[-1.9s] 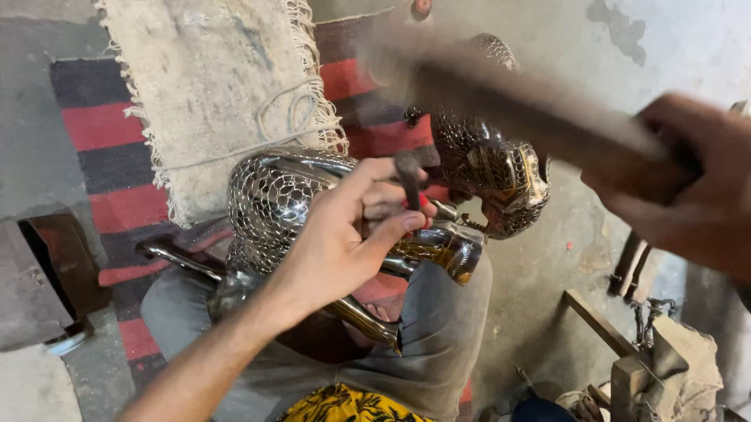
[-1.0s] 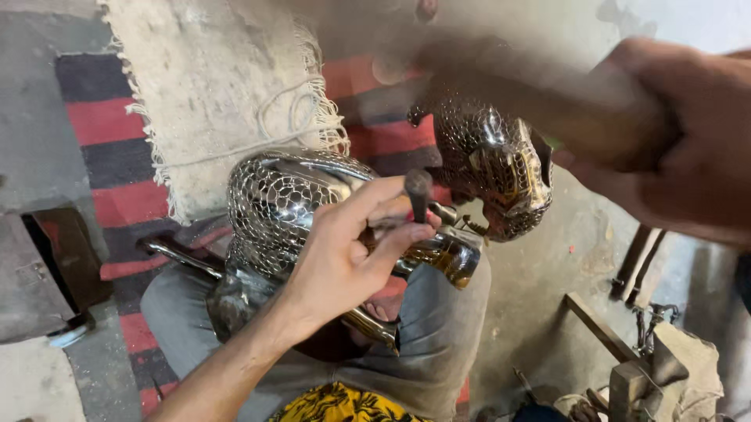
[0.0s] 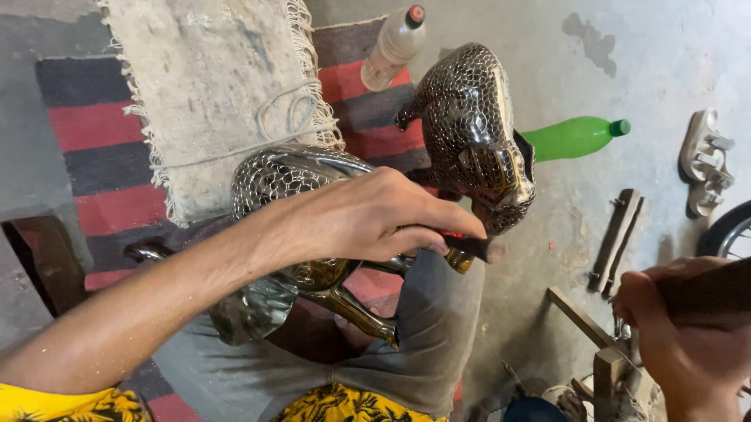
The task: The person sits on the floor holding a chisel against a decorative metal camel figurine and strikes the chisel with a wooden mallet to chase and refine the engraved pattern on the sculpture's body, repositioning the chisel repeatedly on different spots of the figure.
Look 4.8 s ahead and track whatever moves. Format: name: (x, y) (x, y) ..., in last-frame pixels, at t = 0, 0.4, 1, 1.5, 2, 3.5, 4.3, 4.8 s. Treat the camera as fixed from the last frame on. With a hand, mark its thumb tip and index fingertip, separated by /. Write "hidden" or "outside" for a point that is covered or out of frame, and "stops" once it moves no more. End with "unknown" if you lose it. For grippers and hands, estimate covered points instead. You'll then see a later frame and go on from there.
dark-handled metal chisel: (462, 245) (464, 254) (460, 222) (478, 215) (463, 200) (447, 187) (480, 231) (488, 189)
wooden stick mallet: (704, 293) (576, 294) (604, 241) (674, 195) (588, 163) (488, 116) (602, 199) (684, 260)
left hand: (439, 246)/(483, 229) (441, 247)/(492, 248) (444, 233)/(490, 211) (454, 230)/(493, 194) (447, 220)/(467, 178) (444, 213)/(452, 173) (460, 234)/(492, 212) (474, 214)/(512, 163)
right hand: (629, 275)/(643, 289) (571, 282)/(595, 280) (534, 289)/(548, 292) (610, 271)/(638, 254) (604, 218)/(624, 195) (596, 160)/(601, 130) (616, 256)/(613, 248) (600, 282)/(631, 262)

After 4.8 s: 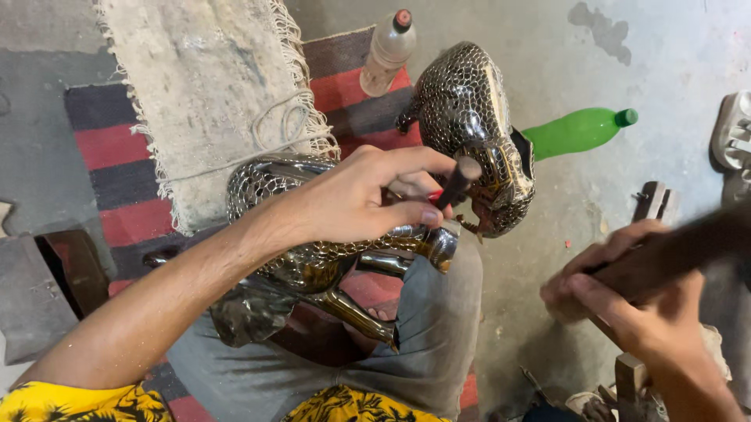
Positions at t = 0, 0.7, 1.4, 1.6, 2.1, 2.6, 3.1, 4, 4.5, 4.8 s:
large engraved metal elephant figurine with long trunk: (305, 252) (305, 252) (305, 252) (305, 252) (305, 252) (305, 252) (305, 252) (267, 275) (249, 337) outside
dark-handled metal chisel: (452, 192) (451, 207) (410, 185) (409, 186) (436, 205) (448, 234) (86, 326) hidden hidden hidden
wooden stick mallet: (669, 258) (686, 153) (504, 81) (536, 74) (454, 162) (509, 209) hidden hidden (382, 282) (382, 282)
left hand: (439, 218)/(473, 165) (424, 218)/(457, 185) (421, 210)/(411, 173) (422, 205)/(411, 164) (436, 220)/(437, 199) (430, 242)/(429, 227) (52, 288)/(73, 282) (149, 256)/(115, 270) (117, 286)/(101, 287) (8, 332)/(52, 321)
right hand: (583, 284)/(614, 262) (593, 217)/(613, 202) (598, 147)/(615, 104) (556, 155)/(576, 105) (582, 189)/(588, 155) (589, 246)/(605, 227) (445, 323)/(451, 332) (417, 228)/(419, 212) (391, 274)/(404, 261) (462, 361)/(478, 325)

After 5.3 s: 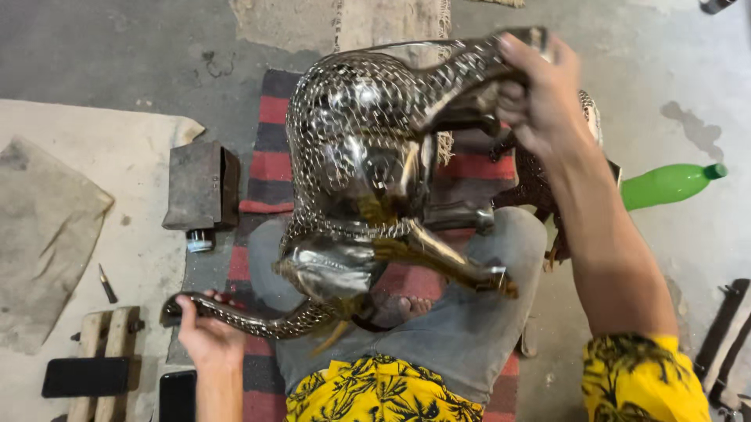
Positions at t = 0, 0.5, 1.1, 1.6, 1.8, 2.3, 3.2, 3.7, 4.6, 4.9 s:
large engraved metal elephant figurine with long trunk: (361, 170) (370, 93) (369, 94) (372, 103) (378, 87) (375, 107) (384, 151) (385, 152) (415, 112) (415, 112)
wooden stick mallet: (452, 274) (452, 274) (452, 274) (452, 274) hidden hidden hidden hidden (457, 270) (495, 288)
left hand: (167, 281)/(204, 280) (230, 252)/(254, 258) (281, 263)/(297, 267) (288, 265)/(298, 265) (287, 264)/(299, 263) (289, 270)/(300, 270) (353, 318)/(361, 317) (372, 320)/(385, 316) (461, 179)/(474, 161) (475, 174)/(506, 164)
right hand: (507, 41)/(515, 50) outside outside (482, 144)/(483, 150) (458, 107)/(421, 122) (442, 130)/(411, 133) (415, 262)/(419, 236) (446, 275)/(441, 254) (459, 275)/(472, 251) (479, 280)/(489, 271)

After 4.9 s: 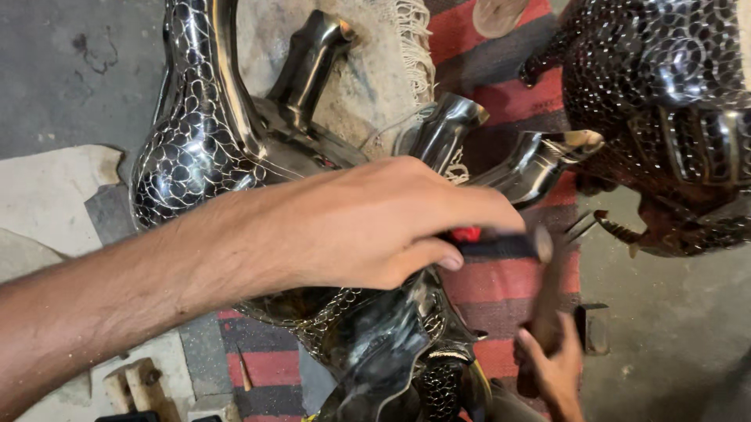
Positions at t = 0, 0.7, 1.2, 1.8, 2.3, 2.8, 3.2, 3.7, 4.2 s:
large engraved metal elephant figurine with long trunk: (276, 173) (276, 173) (276, 173) (276, 173) (276, 173) (276, 173) (266, 229) (278, 233) (291, 230)
dark-handled metal chisel: (490, 245) (483, 264) (413, 231) (447, 238) (511, 288) (538, 344) (504, 273) (474, 307) (467, 291)
wooden stick mallet: (544, 311) (622, 277) (581, 176) (653, 196) (562, 272) (518, 369) stops
left hand: (460, 266)/(530, 236) (441, 257)/(519, 247) (422, 253)/(406, 205) (428, 266)/(443, 218) (426, 262)/(536, 273) (479, 386)/(520, 339) (259, 337)/(219, 310) (287, 340)/(258, 325) (324, 394)/(310, 310)
right hand: (518, 311)/(534, 289) (604, 282)/(616, 280) (432, 218)/(451, 210) (593, 226)/(613, 212) (532, 285)/(552, 280) (507, 353)/(542, 266) (462, 282)/(485, 265) (428, 312)/(446, 302) (432, 290)/(463, 286)

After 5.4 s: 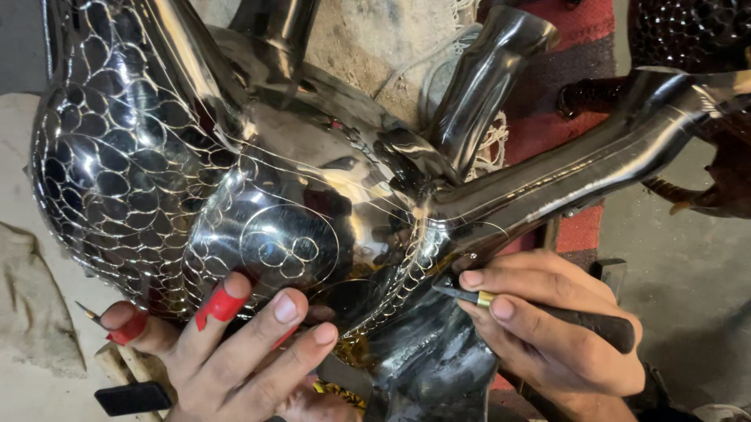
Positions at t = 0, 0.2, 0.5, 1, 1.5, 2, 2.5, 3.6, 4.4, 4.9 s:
large engraved metal elephant figurine with long trunk: (287, 211) (288, 215) (284, 217) (276, 210) (278, 200) (301, 226) (284, 252) stops
dark-handled metal chisel: (534, 313) (530, 316) (523, 319) (513, 326) (588, 281) outside (540, 351) (498, 202) (526, 209) (520, 228)
wooden stick mallet: (565, 351) (565, 351) (565, 351) (565, 351) (565, 351) (565, 351) (565, 351) outside (650, 75) (711, 152)
left hand: (346, 410)/(322, 326) (347, 409)/(322, 327) (345, 398)/(321, 330) (318, 386)/(327, 328) (425, 384)/(418, 387) (444, 403)/outside (479, 397)/(498, 355) (488, 253)/(512, 153) (491, 253)/(523, 173) (478, 261)/(519, 186)
right hand: (454, 298)/(504, 292) (449, 312)/(496, 303) (463, 325)/(488, 310) (466, 335)/(472, 312) (494, 311)/(505, 299) (597, 351)/(612, 344) (488, 332)/(470, 385) (641, 289)/(689, 204) (635, 164)/(667, 132) (639, 185)/(666, 176)

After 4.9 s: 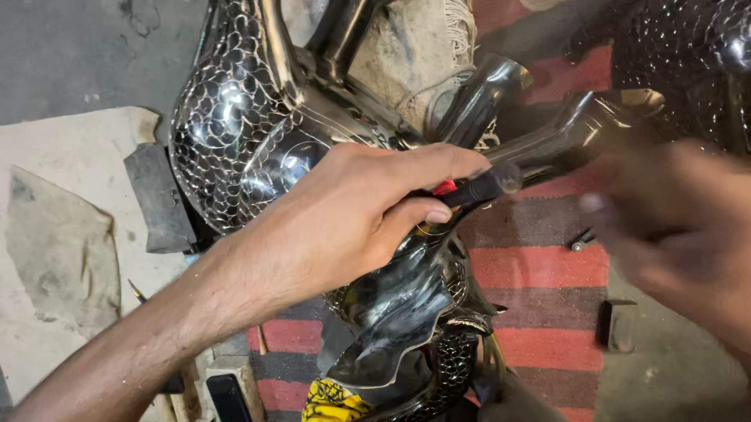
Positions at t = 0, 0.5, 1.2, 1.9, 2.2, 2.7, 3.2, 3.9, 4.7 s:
dark-handled metal chisel: (472, 191) (439, 180) (387, 177) (467, 194) (467, 200) (504, 260) (489, 245) (420, 195) hidden
wooden stick mallet: (640, 164) (502, 109) (527, 80) (683, 178) (711, 222) (663, 312) (606, 227) (571, 96) (466, 156)
left hand: (441, 213)/(473, 162) (427, 208)/(426, 169) (400, 211)/(372, 163) (444, 225)/(473, 164) (440, 229)/(473, 172) (411, 232)/(508, 245) (417, 232)/(522, 228) (412, 230)/(410, 181) (405, 222)/(381, 192)
right hand: (610, 205)/(634, 200) (613, 176)/(629, 145) (544, 131)/(534, 77) (614, 218)/(616, 213) (641, 232)/(648, 249) (573, 270)/(586, 282) (578, 268)/(592, 273) (586, 181)/(615, 159) (581, 193)/(592, 157)

